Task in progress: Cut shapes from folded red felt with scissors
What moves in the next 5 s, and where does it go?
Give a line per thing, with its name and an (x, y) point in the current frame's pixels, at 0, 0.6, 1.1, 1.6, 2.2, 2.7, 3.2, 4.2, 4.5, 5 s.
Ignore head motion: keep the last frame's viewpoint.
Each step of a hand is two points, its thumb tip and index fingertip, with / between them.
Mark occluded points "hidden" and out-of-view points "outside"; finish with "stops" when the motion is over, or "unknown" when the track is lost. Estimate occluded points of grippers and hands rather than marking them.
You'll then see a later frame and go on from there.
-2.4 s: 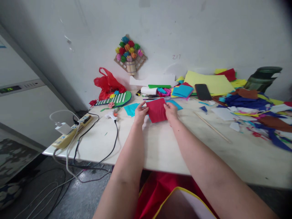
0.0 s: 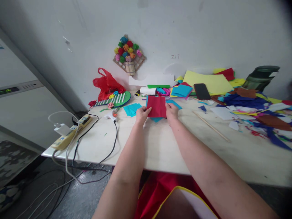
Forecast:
red felt square: (156, 106) (154, 105) (150, 105) (150, 105) (150, 105) (150, 107) (151, 106) (166, 107) (162, 109) (162, 109)
small blue felt square: (147, 101) hidden hidden hidden hidden hidden hidden (144, 107) (145, 111) (134, 107)
right hand: (166, 103)/(164, 105) (166, 102)/(164, 106) (162, 101)/(162, 105) (157, 103)/(157, 108) (159, 102)/(158, 107) (158, 106)/(158, 102) (155, 107)/(156, 104) (173, 107)/(170, 103) (172, 108)/(169, 105) (171, 108)/(168, 106)

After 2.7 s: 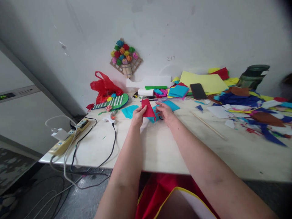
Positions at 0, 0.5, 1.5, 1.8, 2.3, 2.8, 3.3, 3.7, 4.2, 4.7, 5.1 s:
red felt square: (147, 108) (148, 108) (164, 108) (160, 110) (160, 110) (159, 110) (159, 110) (159, 111) (160, 109) (160, 113) (158, 113)
small blue felt square: hidden hidden (142, 108) (143, 113) (132, 109) stops
left hand: (147, 106)/(148, 106) (146, 106)/(147, 106) (140, 110)/(141, 107) (135, 114)/(137, 110) (133, 116)/(127, 110) (141, 112)/(141, 113) (153, 117)/(149, 118) (151, 115)/(146, 110) (150, 116)/(151, 114) unknown
right hand: (156, 107)/(156, 103) (153, 108)/(153, 105) (171, 107)/(168, 104) (170, 109)/(166, 106) (169, 109)/(165, 107) (169, 109)/(165, 106) (166, 109)/(163, 106) (166, 109)/(163, 107) (164, 107)/(163, 104) (163, 105)/(163, 103) (162, 106)/(162, 104)

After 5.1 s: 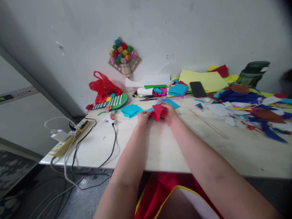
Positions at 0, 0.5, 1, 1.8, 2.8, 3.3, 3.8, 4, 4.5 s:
red felt square: (158, 112) (157, 114) (156, 124) (156, 125) (157, 126) (157, 124) (154, 124) (153, 124) (151, 119)
long blue felt sheet: (170, 103) (170, 103) (170, 103) (170, 103) (170, 103) (170, 103) (170, 103) (161, 108) (161, 106)
black-handled scissors: (162, 116) (162, 116) (162, 116) (162, 116) (160, 112) (171, 104) (185, 109) stops
right hand: (161, 105)/(162, 103) (161, 105)/(161, 103) (159, 112)/(157, 108) (159, 116)/(158, 110) (164, 114)/(163, 111) (173, 105)/(174, 102) (174, 105)/(172, 101) (169, 109)/(167, 104) (168, 109)/(167, 110)

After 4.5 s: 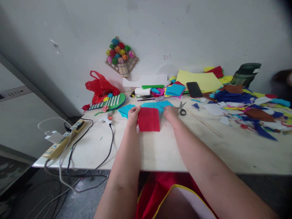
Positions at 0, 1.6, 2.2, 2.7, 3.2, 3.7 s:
long blue felt sheet: (158, 106) (157, 108) (163, 102) (166, 103) (166, 108) (165, 107)
left hand: (141, 106)/(139, 110) (139, 106)/(137, 111) (139, 106)/(137, 110) (139, 106)/(137, 111) (143, 108)/(141, 112) (141, 112)/(141, 114)
right hand: (165, 109)/(164, 110) (168, 109)/(167, 109) (182, 104)/(183, 101) (188, 104)/(187, 100) (165, 102)/(164, 107) (154, 111)/(158, 114)

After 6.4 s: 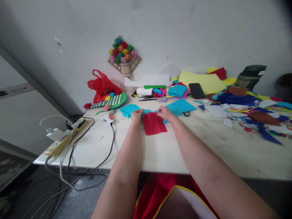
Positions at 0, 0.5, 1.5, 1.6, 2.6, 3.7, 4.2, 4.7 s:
red felt square: (154, 123) (153, 122) (154, 124) (154, 124) (155, 122) (154, 118) (155, 117) (154, 115)
long blue felt sheet: (172, 109) (172, 109) (172, 109) (172, 109) (173, 109) (174, 110) (178, 110) (179, 110)
left hand: (144, 108)/(143, 111) (138, 109)/(138, 114) unknown
right hand: (158, 114)/(159, 113) (158, 114)/(158, 114) (158, 115)/(159, 113) (158, 115)/(159, 113) (157, 113)/(159, 112) (158, 111)/(158, 108) (165, 105)/(164, 108) (166, 104)/(164, 107)

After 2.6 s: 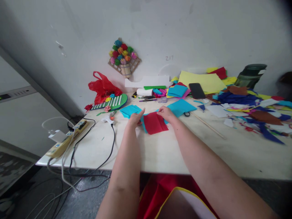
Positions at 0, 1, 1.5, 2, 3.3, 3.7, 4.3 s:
red felt square: (155, 123) (154, 119) (155, 118) (154, 116) stops
long blue felt sheet: (173, 109) (174, 110) (178, 111) (180, 110) (176, 110) stops
left hand: (145, 110)/(140, 116) (146, 110)/(144, 115) (147, 110)/(146, 114) (146, 109)/(145, 113) (147, 108)/(148, 114) (146, 108)/(150, 112) (146, 110)/(150, 110)
right hand: (157, 113)/(159, 112) (158, 111)/(158, 109) (165, 105)/(164, 109) (166, 104)/(164, 107) (158, 110)/(159, 111) (158, 110)/(160, 112) (157, 109)/(157, 109)

